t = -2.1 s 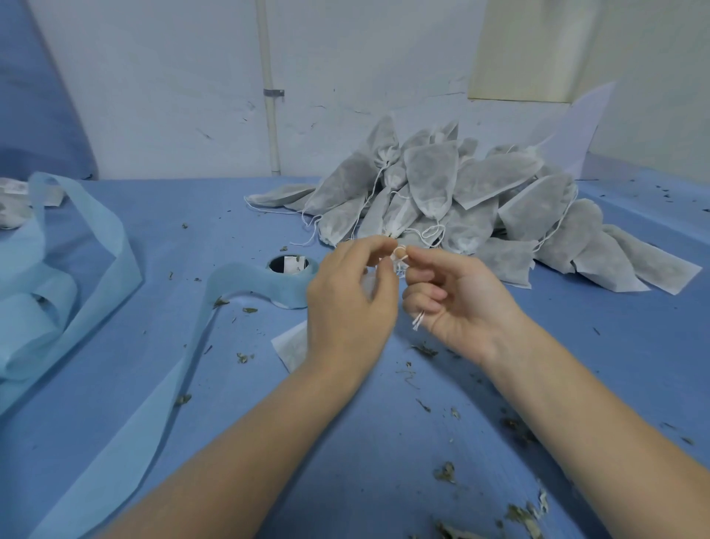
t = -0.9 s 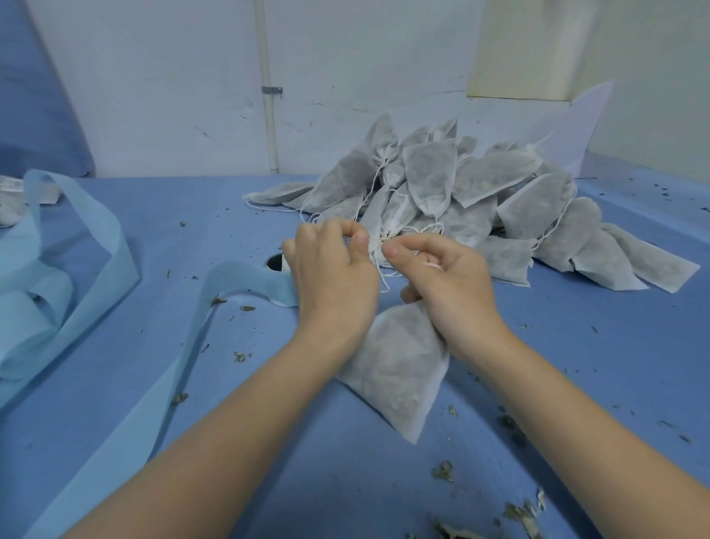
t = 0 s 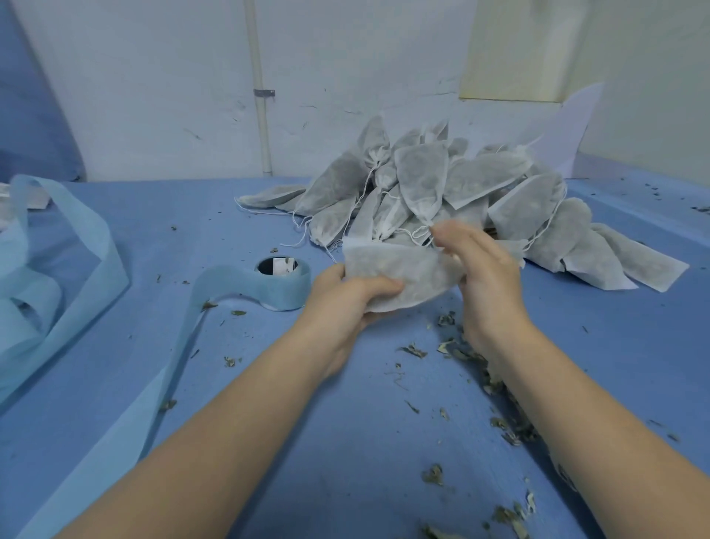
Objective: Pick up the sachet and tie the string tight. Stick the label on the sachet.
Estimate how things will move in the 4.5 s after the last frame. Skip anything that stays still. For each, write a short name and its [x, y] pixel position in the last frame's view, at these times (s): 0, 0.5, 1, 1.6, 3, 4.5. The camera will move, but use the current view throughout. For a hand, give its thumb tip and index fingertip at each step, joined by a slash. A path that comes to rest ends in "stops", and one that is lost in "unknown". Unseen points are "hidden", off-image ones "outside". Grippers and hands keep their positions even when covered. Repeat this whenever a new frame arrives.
white drawstring herb sachet: [399, 273] [387, 282] [294, 226] [274, 229] [284, 235] [347, 237]
label roll with blue backing strip: [282, 282] [282, 282] [282, 282] [241, 281] [268, 287] hidden
left hand: [399, 288]/[395, 271] [394, 246]/[386, 254] [273, 210]/[272, 223] [243, 209]/[236, 224] [258, 215]/[240, 229] [363, 263]/[357, 228]
right hand: [431, 226]/[434, 229] [393, 261]/[394, 252] [360, 275]/[354, 255] [274, 301]/[282, 271] [295, 294]/[306, 298] [359, 210]/[361, 207]

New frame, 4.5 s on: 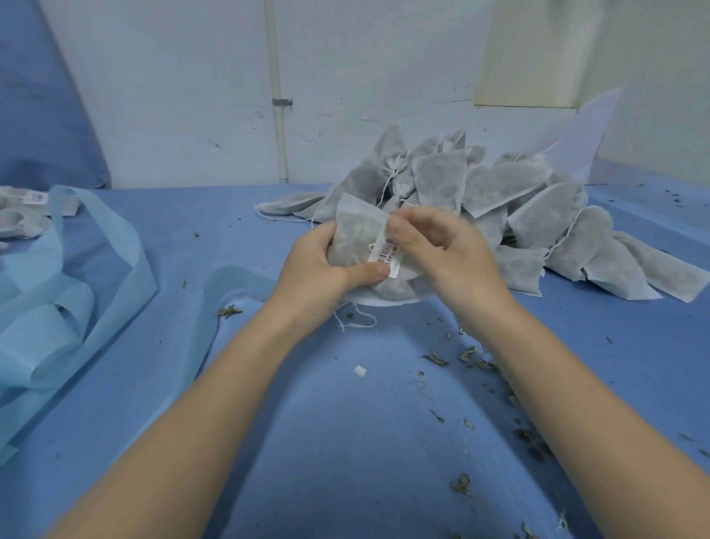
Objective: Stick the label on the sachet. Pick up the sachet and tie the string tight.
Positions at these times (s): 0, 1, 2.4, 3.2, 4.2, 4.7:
white drawstring herb sachet: [372, 247] [374, 169] hidden hidden hidden hidden
white drawstring herb sachet: hidden hidden [438, 249] [440, 261] [409, 253] [421, 296]
white barcode label: [387, 256] [390, 166] hidden hidden hidden hidden
left hand: [387, 272]/[381, 238] [290, 217]/[309, 232] [414, 259]/[403, 255] [432, 272]/[435, 224] [402, 275]/[399, 224] [439, 297]/[416, 263]
right hand: [384, 220]/[386, 218] [380, 164]/[404, 181] [466, 252]/[459, 255] [457, 262]/[441, 247] [443, 240]/[443, 262] [419, 262]/[429, 287]

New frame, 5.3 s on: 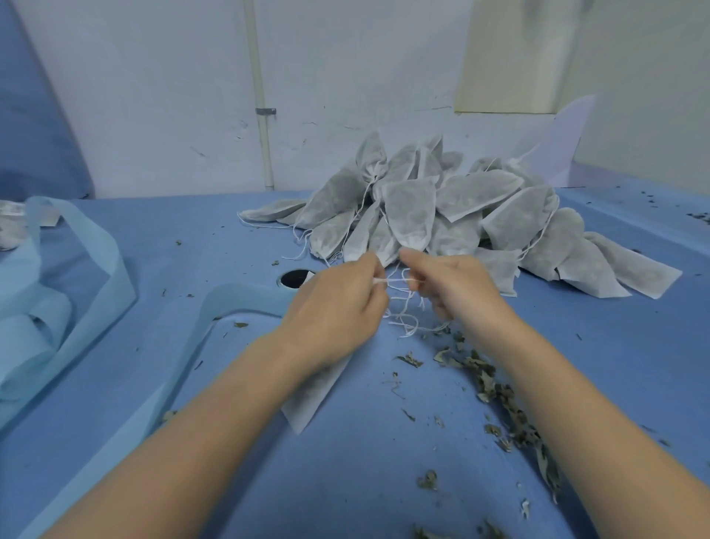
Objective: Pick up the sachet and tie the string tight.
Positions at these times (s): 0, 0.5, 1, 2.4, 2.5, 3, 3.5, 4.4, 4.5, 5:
white drawstring herb sachet: [316, 389] [337, 377] [341, 386] [321, 392] [333, 389] [341, 388] [340, 388] [366, 369] [372, 366] [419, 306]
left hand: [383, 272]/[382, 277] [369, 260]/[376, 272] [374, 264]/[371, 278] [354, 258]/[353, 277] [353, 257]/[361, 279] [365, 258]/[374, 255] [352, 260]/[354, 266] [323, 232]/[328, 237] [330, 234]/[337, 240] [403, 293]/[394, 302]
right hand: [397, 249]/[413, 293] [400, 272]/[385, 256] [381, 293]/[348, 252] [368, 275]/[362, 279] [365, 272]/[361, 276] [373, 266]/[373, 271] [366, 267]/[361, 271] [353, 250]/[353, 256] [361, 250]/[361, 252] [464, 242]/[470, 261]

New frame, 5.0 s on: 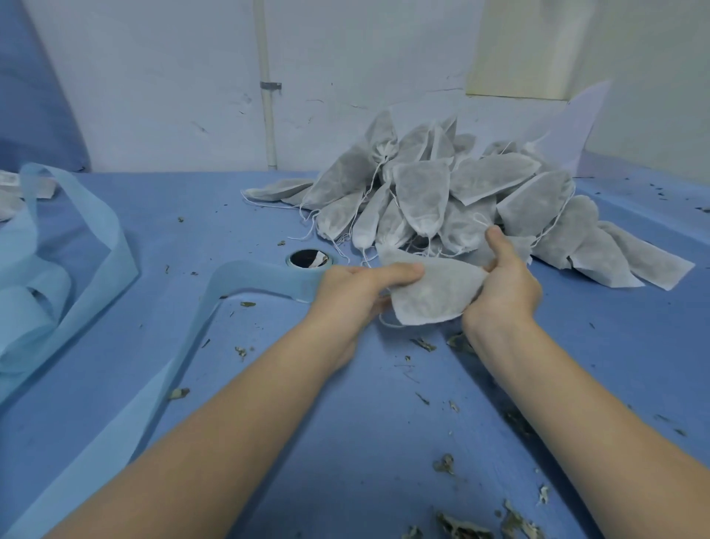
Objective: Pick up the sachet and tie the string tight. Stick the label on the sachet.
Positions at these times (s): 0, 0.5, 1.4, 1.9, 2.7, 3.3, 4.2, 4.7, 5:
white drawstring herb sachet: [433, 289] [383, 285] [264, 230] [276, 229] [271, 234] [265, 238] stops
label roll with blue backing strip: [307, 272] [307, 272] [306, 277] [310, 275] [306, 284] [300, 284] stops
left hand: [418, 275]/[407, 285] [378, 234]/[393, 256] [242, 215]/[251, 237] [257, 221]/[251, 249] [245, 228]/[239, 254] [239, 230]/[239, 250] [233, 235]/[233, 260] stops
right hand: [482, 225]/[488, 245] [387, 254]/[391, 253] [316, 284]/[326, 246] [281, 289]/[320, 251] [309, 289]/[314, 280] [307, 291]/[316, 263] [303, 288]/[312, 286] [300, 291]/[307, 278] [301, 294]/[302, 293]

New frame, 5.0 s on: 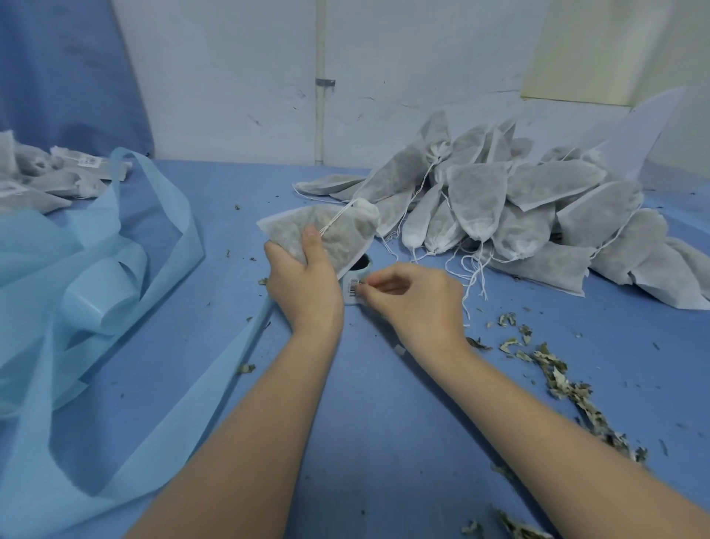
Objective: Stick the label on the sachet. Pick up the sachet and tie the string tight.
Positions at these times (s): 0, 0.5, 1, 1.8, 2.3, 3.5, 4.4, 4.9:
white drawstring herb sachet: [324, 231] [336, 222] [371, 212] [407, 220] [428, 218] [4, 168] hidden hidden
white drawstring herb sachet: [478, 198] [478, 198] [478, 198] [478, 198] [478, 198] [478, 198] [499, 194] [494, 227]
white barcode label: [354, 288] [354, 316] [403, 230] [422, 217] [447, 217] outside hidden hidden
left hand: [302, 224]/[297, 247] [320, 210]/[311, 229] [372, 209]/[364, 218] [426, 223]/[398, 208] [438, 213]/[428, 208] [402, 228]/[418, 243] [494, 231]/[494, 243] [537, 253]/[545, 259]
right hand: [357, 287]/[359, 286] [349, 304]/[354, 303] [400, 216]/[405, 215] [411, 213]/[429, 199] [435, 189]/[438, 183] [373, 166]/[358, 166] [517, 240]/[502, 243] [533, 247]/[530, 253]

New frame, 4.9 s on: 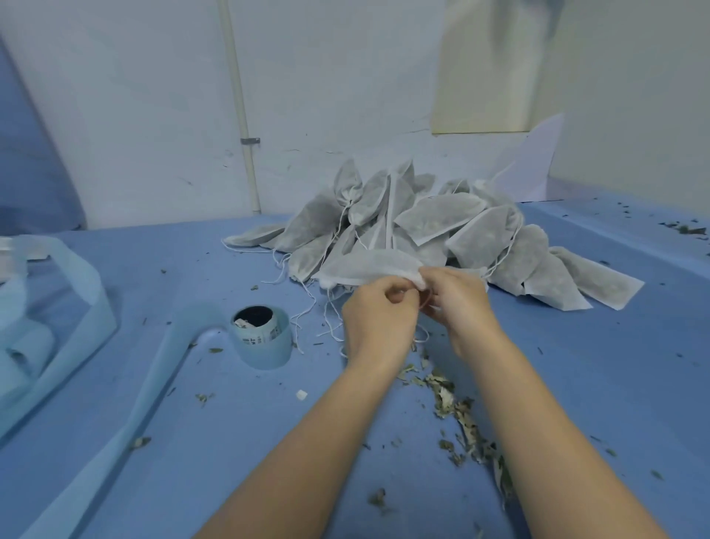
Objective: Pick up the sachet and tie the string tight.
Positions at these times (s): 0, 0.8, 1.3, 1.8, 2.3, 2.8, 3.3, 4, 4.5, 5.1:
white drawstring herb sachet: [372, 268] [364, 335] [250, 382] [243, 387] [234, 393] [228, 400] [221, 401] [220, 405] [214, 410] [220, 409]
left hand: [415, 285]/[421, 289] [379, 337]/[364, 299] [360, 314]/[364, 319] [341, 311]/[347, 329] [340, 309]/[342, 319] [320, 307]/[327, 317] [328, 315]/[342, 330] [322, 313]/[326, 325] [317, 322]/[323, 313] [327, 313]/[331, 315]
right hand: [419, 278]/[412, 285] [367, 294]/[369, 291] [368, 285]/[372, 332] [369, 315]/[365, 317] [355, 328]/[323, 302] [333, 328]/[331, 318] [332, 331]/[332, 343] [340, 324]/[334, 333] [335, 321]/[329, 326] [337, 313]/[335, 331]

